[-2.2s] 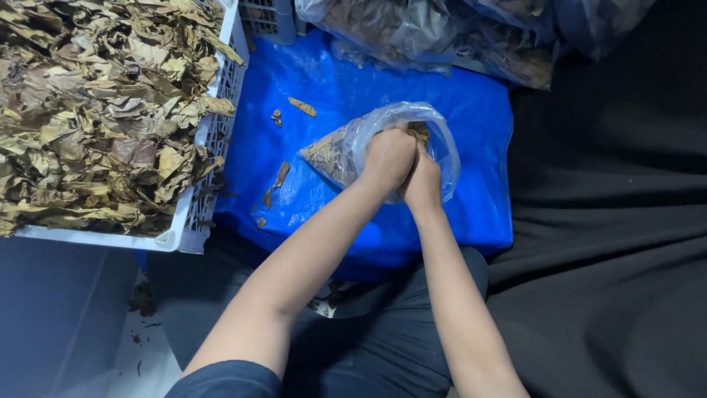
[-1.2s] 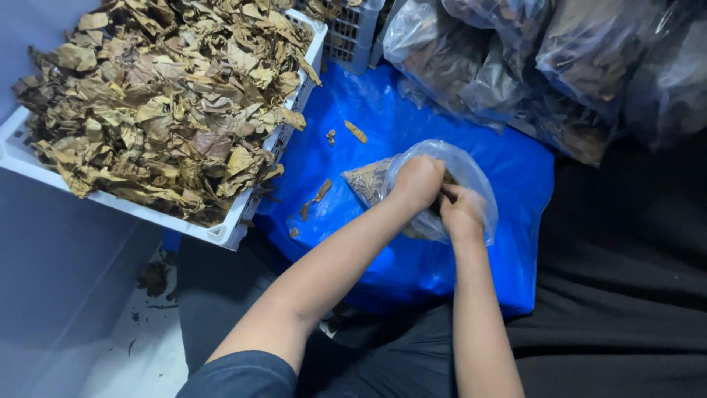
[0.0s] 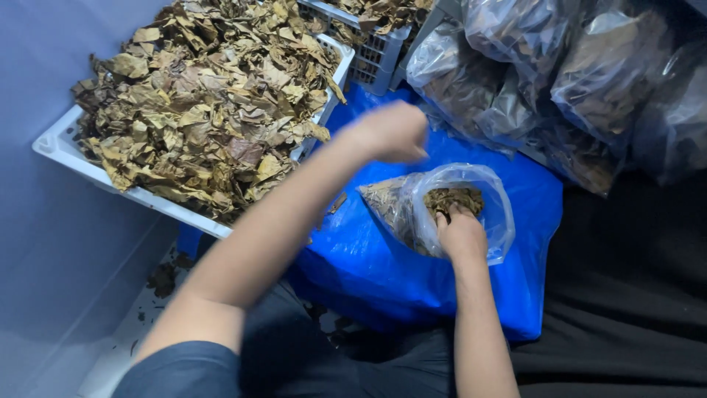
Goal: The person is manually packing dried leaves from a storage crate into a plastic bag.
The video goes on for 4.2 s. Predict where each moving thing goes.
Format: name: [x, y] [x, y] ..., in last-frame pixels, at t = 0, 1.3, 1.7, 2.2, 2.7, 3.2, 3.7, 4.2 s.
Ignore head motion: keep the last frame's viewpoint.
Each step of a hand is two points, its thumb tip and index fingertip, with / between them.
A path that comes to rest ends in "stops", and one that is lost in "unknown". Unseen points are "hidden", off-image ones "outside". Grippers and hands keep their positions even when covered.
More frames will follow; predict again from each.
handful of dried leaves: hidden [211, 38] [222, 71] [219, 69] [212, 52] [201, 53] [227, 71] [227, 64]
left hand: [410, 156]/[404, 154] [194, 48]/[208, 37] [204, 67]/[221, 53] [217, 80]/[214, 76] [197, 57]/[212, 37] [183, 57]/[197, 42] [215, 76]/[229, 63] [207, 79]/[222, 67]

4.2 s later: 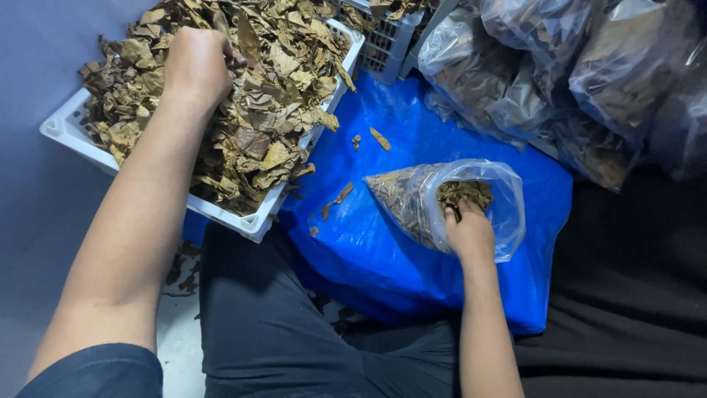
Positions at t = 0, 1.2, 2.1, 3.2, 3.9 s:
handful of dried leaves: [232, 53] [389, 92] hidden hidden hidden
left hand: [212, 69]/[226, 57] [392, 96]/[408, 96] [462, 192]/[458, 190] [461, 196]/[457, 197] [256, 31]/[252, 25]

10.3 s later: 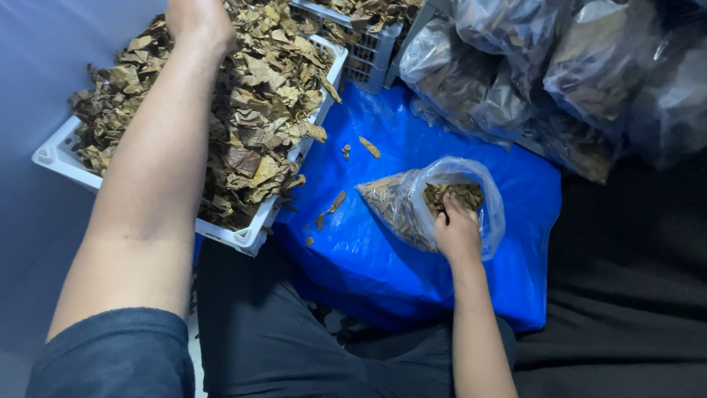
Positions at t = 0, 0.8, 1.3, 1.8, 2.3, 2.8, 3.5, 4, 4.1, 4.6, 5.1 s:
clear plastic bag of dried leaves: [433, 206] [437, 200] [445, 198] [445, 201] [450, 205] [449, 208] [446, 202] [440, 200] [441, 201] [433, 203] [436, 206]
left hand: outside [419, 131]/[432, 129] [462, 193]/[464, 193] [447, 199]/[444, 203] [455, 202]/[450, 202] [451, 203]/[452, 204] [452, 187]/[452, 193] [450, 192]/[448, 194] [449, 198]/[446, 200] [380, 139]/[379, 133] [241, 73]/[255, 44]
right hand: [442, 214]/[446, 197] [447, 215]/[450, 194] [449, 215]/[446, 207] [454, 217]/[458, 193] [467, 223]/[467, 210] [481, 206]/[472, 206] [459, 217]/[463, 200] [448, 216]/[459, 201] [449, 215]/[459, 199] [431, 215]/[441, 209] [435, 219]/[444, 215]

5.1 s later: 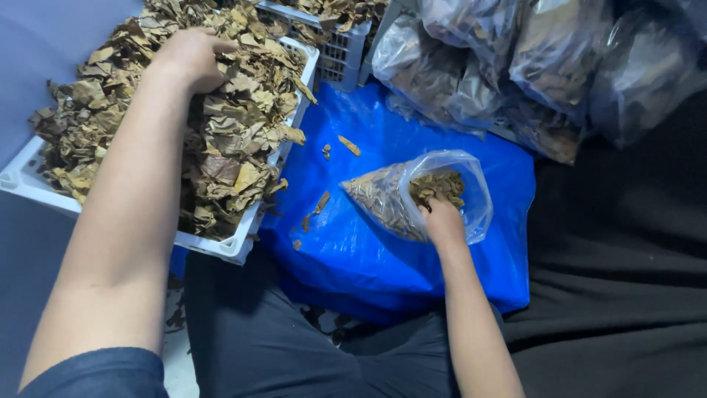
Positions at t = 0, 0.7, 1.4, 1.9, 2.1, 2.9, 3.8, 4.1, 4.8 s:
clear plastic bag of dried leaves: [420, 196] [420, 196] [420, 197] [421, 195] [421, 193] [419, 194] [422, 191] [422, 190] [430, 183]
handful of dried leaves: hidden [235, 55] [225, 39] outside [230, 6] [247, 47] [303, 15] [406, 71] [454, 173]
left hand: [219, 79]/[230, 49] [226, 69]/[234, 62] [217, 43]/[227, 34] outside outside [247, 66]/[243, 53] [286, 13]/[298, 4] [387, 70]/[410, 72] [445, 175]/[446, 178]

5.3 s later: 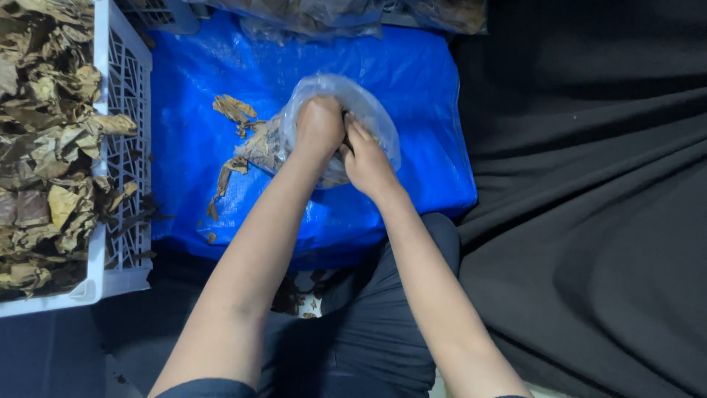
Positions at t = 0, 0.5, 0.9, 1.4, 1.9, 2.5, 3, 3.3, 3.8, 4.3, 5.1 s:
clear plastic bag of dried leaves: [327, 130] [327, 127] [328, 127] [327, 129] [325, 133] [319, 139] [326, 136] [338, 134] [341, 131] stops
tan dried leaf pieces: [234, 109] [234, 109] [234, 109] [234, 109] [234, 109] [234, 109] [234, 109] [234, 109] [230, 103] [263, 92] [341, 65]
left hand: [336, 117]/[333, 119] [337, 140]/[340, 124] [332, 105]/[332, 109] [336, 116]/[333, 115] [348, 120]/[353, 121] [321, 118]/[315, 117] [317, 114]/[317, 115] [302, 97]/[300, 112] [255, 132]/[249, 120] [240, 125]/[246, 126] [344, 89]/[351, 84]
right hand: [344, 146]/[345, 116] [339, 142]/[345, 119] [348, 147]/[349, 113] [342, 142]/[345, 112] [355, 141]/[363, 118] [323, 140]/[338, 118] [338, 141]/[336, 130] [341, 139]/[338, 130] [343, 135]/[339, 129] [341, 132]/[338, 126] [340, 130]/[340, 122]

